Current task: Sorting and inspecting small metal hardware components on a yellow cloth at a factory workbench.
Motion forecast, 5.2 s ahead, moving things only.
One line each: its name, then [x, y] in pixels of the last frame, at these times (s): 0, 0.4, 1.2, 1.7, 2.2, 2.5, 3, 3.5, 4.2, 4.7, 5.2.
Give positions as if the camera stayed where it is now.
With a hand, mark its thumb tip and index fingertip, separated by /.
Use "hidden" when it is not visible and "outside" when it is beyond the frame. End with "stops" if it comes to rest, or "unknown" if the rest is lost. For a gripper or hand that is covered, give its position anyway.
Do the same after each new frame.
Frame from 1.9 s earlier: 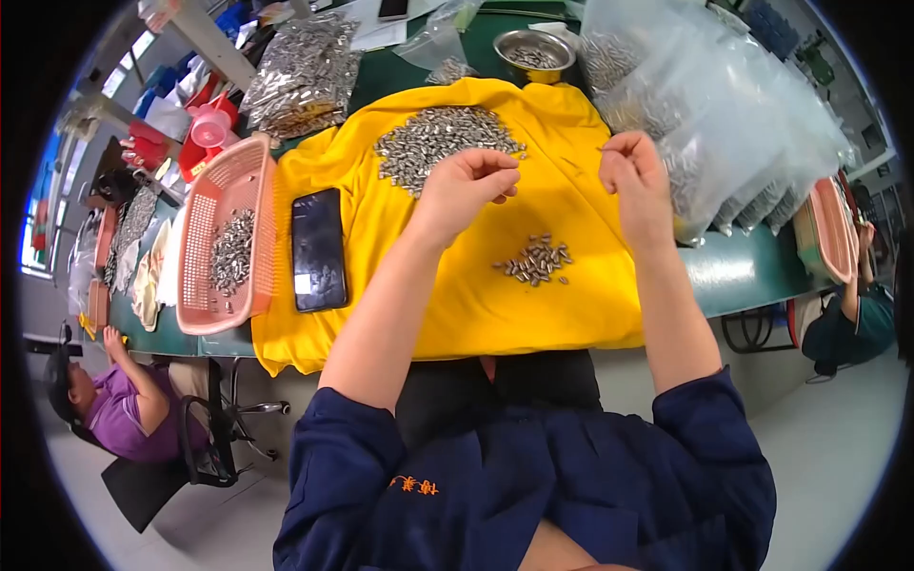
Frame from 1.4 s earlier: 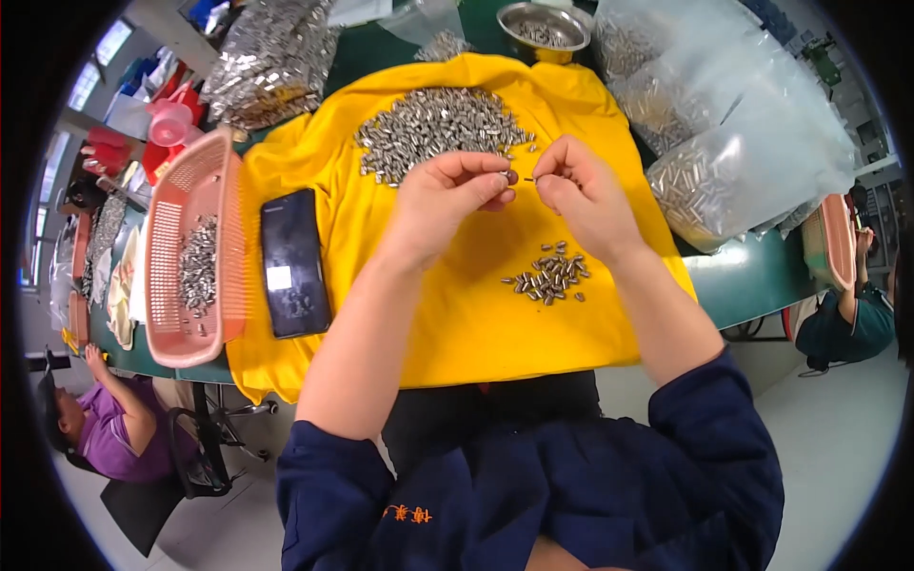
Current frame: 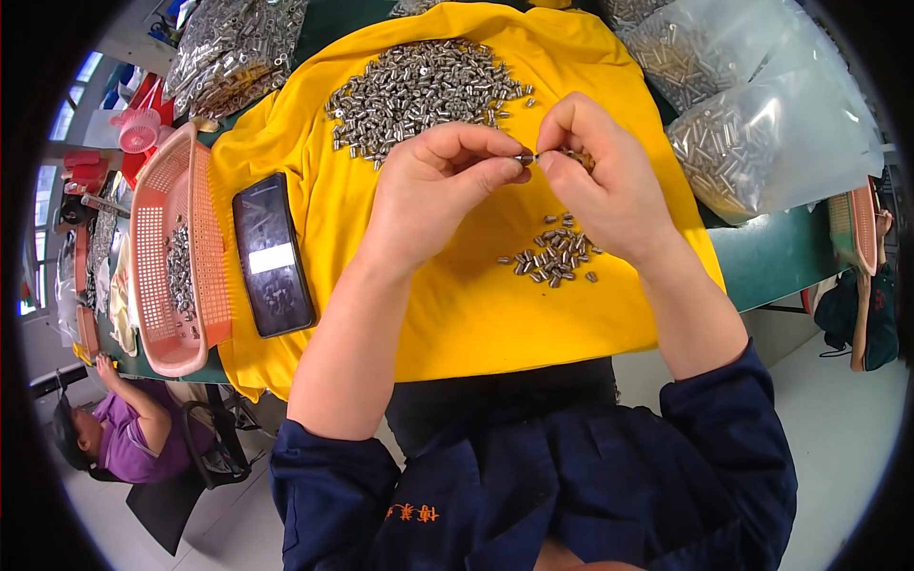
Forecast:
thin metal gauge pin: [536, 157] [530, 166] hidden hidden [539, 123] [541, 124] [538, 128] [530, 128] [544, 134] [540, 157] [550, 130]
left hand: [508, 164]/[512, 146] [508, 171]/[511, 157] [529, 52]/[520, 43] [440, 1]/outside [456, 138]/[449, 118] [445, 126]/[444, 116] [455, 81]/[448, 62] [456, 106]/[462, 95] [501, 145]/[508, 127] [512, 161]/[515, 147] [479, 147]/[483, 132]
right hand: [551, 159]/[553, 147] [540, 167]/[546, 156] [556, 166]/[573, 152] [567, 132]/[572, 118] [553, 133]/[556, 124] [557, 132]/[559, 124] [556, 138]/[559, 129] [550, 140]/[553, 130] [557, 137]/[555, 132] [557, 155]/[554, 148] [559, 134]/[556, 132]

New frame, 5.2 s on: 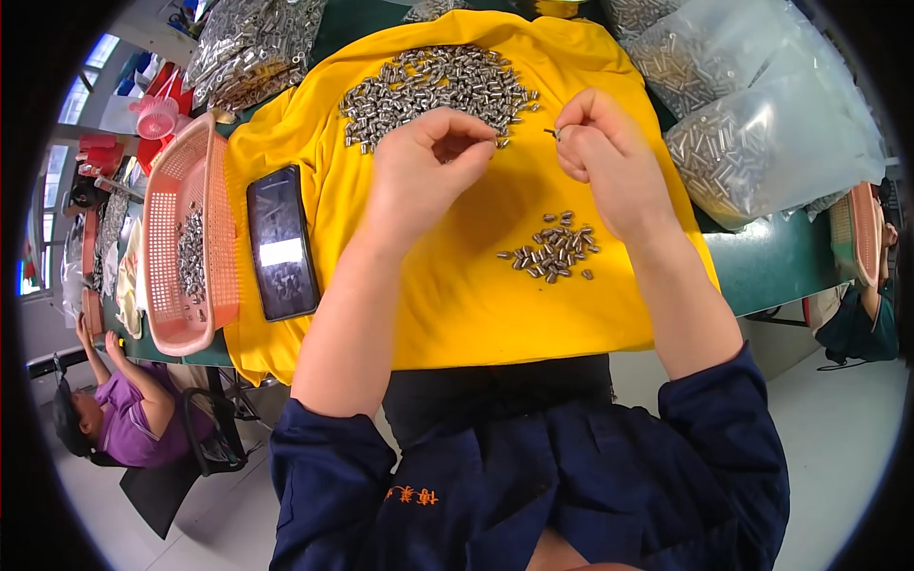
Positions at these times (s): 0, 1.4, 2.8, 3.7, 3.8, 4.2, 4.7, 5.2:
thin metal gauge pin: [551, 133] [570, 121] [540, 153] [549, 137] [547, 141] [539, 148] [536, 157] [572, 117]
small silver metal cap: hidden hidden [526, 154] [506, 150] [509, 145] [525, 150] [527, 155] hidden
left hand: [485, 147]/[489, 134] [508, 174]/[517, 161] [512, 156]/[516, 139] [500, 154]/[508, 137] [500, 151]/[505, 133] [504, 145]/[511, 133] [514, 152]/[517, 140] [511, 148]/[523, 129]
right hand: [560, 137]/[557, 135] [582, 116]/[578, 118] [555, 151]/[551, 150] [565, 141]/[562, 136] [565, 142]/[562, 137] [551, 147]/[549, 144] [547, 151]/[547, 147] [585, 119]/[581, 119]

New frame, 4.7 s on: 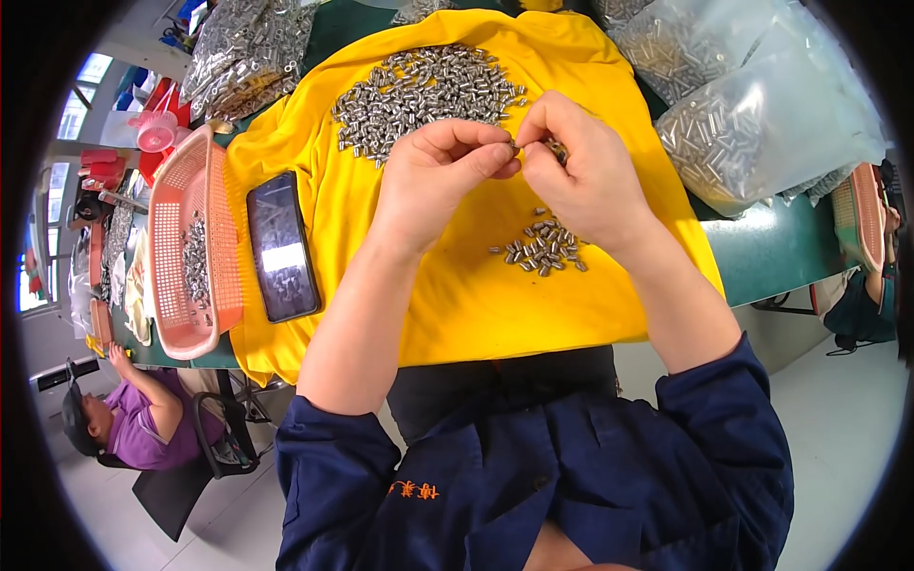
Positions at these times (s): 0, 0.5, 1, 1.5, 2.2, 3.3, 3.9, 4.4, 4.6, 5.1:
thin metal gauge pin: [520, 150] [556, 109] [541, 111] [523, 141] [536, 128] [519, 150] [554, 106] [550, 100] [545, 102] [536, 106]
small silver metal cap: hidden hidden hidden [510, 143] [478, 136] [511, 150] hidden hidden hidden hidden
left hand: [499, 146]/[502, 135] [499, 143]/[510, 123] [489, 123]/[490, 119] [489, 141]/[499, 125] [473, 140]/[476, 128] [498, 151]/[502, 135] [525, 223]/[540, 201] [488, 130]/[478, 123] [482, 135]/[482, 127] [473, 122]/[473, 113]
right hand: [531, 144]/[531, 139] [569, 110]/[565, 109] [557, 113]/[554, 110] [537, 138]/[534, 137] [547, 125]/[543, 127] [532, 152]/[534, 144] [567, 107]/[567, 103] [565, 105]/[564, 100] [564, 107]/[560, 102] [556, 113]/[553, 106]

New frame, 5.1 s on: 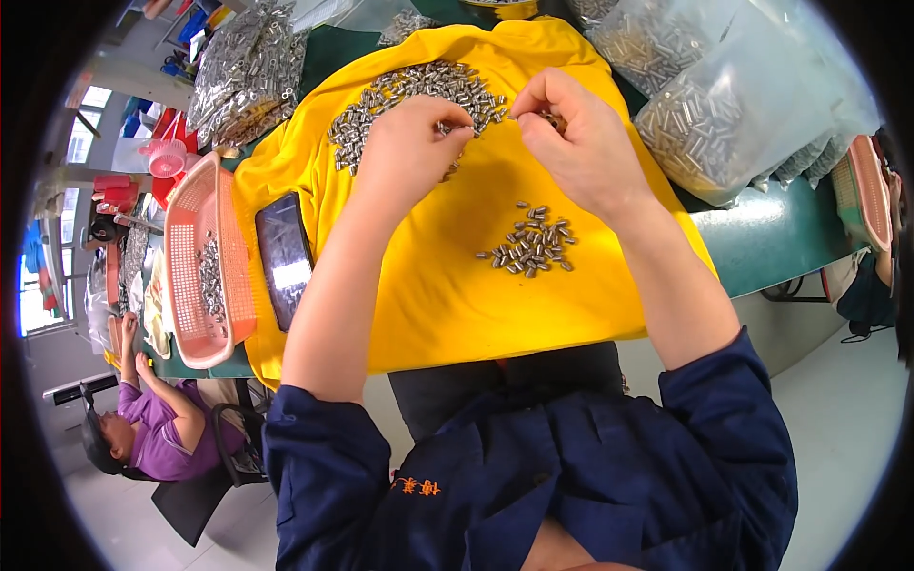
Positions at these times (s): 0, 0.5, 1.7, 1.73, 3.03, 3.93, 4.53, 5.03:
thin metal gauge pin: [511, 117] [507, 149] [503, 154] [502, 154] [508, 152] [576, 88] [539, 112] [536, 113]
left hand: [461, 135]/[460, 127] [480, 156]/[487, 138] [484, 161]/[487, 147] [485, 161]/[487, 147] [481, 158]/[490, 143] [395, 113]/[393, 105] [366, 7]/[366, 8] outside
right hand: [530, 121]/[528, 115] [520, 145]/[518, 143] [515, 151]/[519, 147] [515, 153]/[519, 147] [522, 148]/[520, 139] [572, 109]/[573, 97] [557, 120]/[555, 109] [554, 125]/[549, 116]

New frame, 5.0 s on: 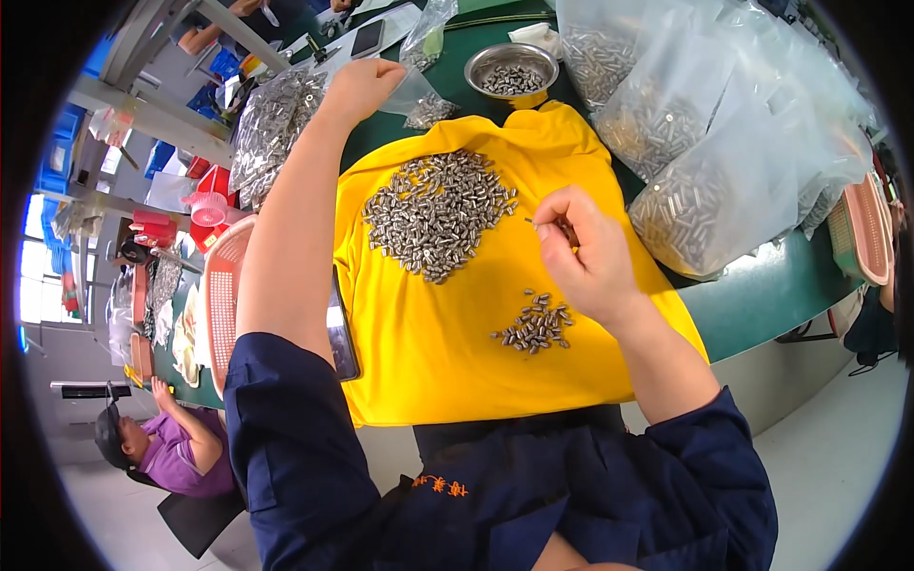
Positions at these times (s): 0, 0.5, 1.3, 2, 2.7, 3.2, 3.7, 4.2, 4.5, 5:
thin metal gauge pin: [531, 221] [537, 190] [503, 225] [504, 248] [501, 265] [505, 244] [502, 255] [503, 254] [500, 258] [517, 243]
small silver metal cap: hidden hidden hidden [484, 261] [499, 264] [487, 255] [497, 255] [499, 254] [497, 257] [469, 245]
left hand: [396, 80]/[396, 72] [411, 145]/[413, 127] [445, 216]/[442, 203] [479, 263]/[483, 246] [491, 267]/[493, 259] [481, 255]/[487, 244] [480, 257]/[488, 243] [489, 255]/[493, 247] [489, 259]/[492, 249] [469, 248]/[470, 237]
right hand: [546, 231]/[542, 225] [549, 198]/[550, 192] [518, 230]/[515, 222] [515, 245]/[511, 242] [511, 264]/[512, 258] [517, 241]/[517, 239] [514, 251]/[512, 249] [510, 254]/[513, 252] [510, 256]/[512, 250] [521, 244]/[519, 242]

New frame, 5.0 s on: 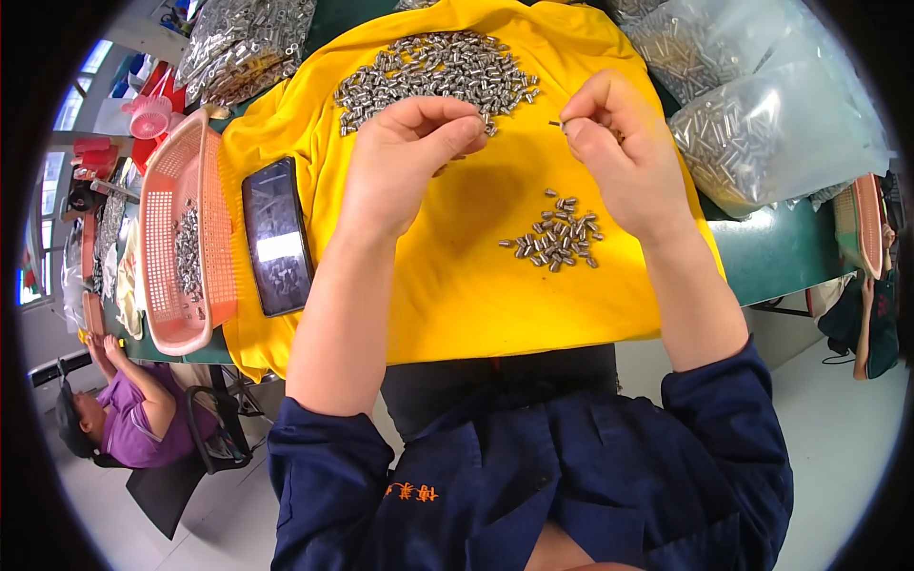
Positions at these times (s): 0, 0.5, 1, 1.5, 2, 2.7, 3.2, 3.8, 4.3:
thin metal gauge pin: [557, 124] [532, 149] [526, 154] [558, 129] [582, 90] [557, 115] [543, 140] [533, 148] [535, 135]
small silver metal cap: [483, 127] [520, 150] hidden hidden hidden hidden hidden hidden hidden
left hand: [483, 130]/[484, 118] [507, 153]/[511, 135] [515, 157]/[511, 142] [507, 156]/[501, 148] [445, 166]/[442, 145] [468, 168]/[464, 156] [521, 150]/[522, 132] [517, 155]/[517, 139] [491, 138]/[499, 118]
right hand: [562, 127]/[559, 124] [546, 149]/[547, 144] [539, 155]/[544, 146] [567, 128]/[565, 127] [593, 93]/[593, 92] [571, 113]/[569, 109] [563, 137]/[559, 137] [548, 147]/[546, 141] [549, 133]/[549, 132]

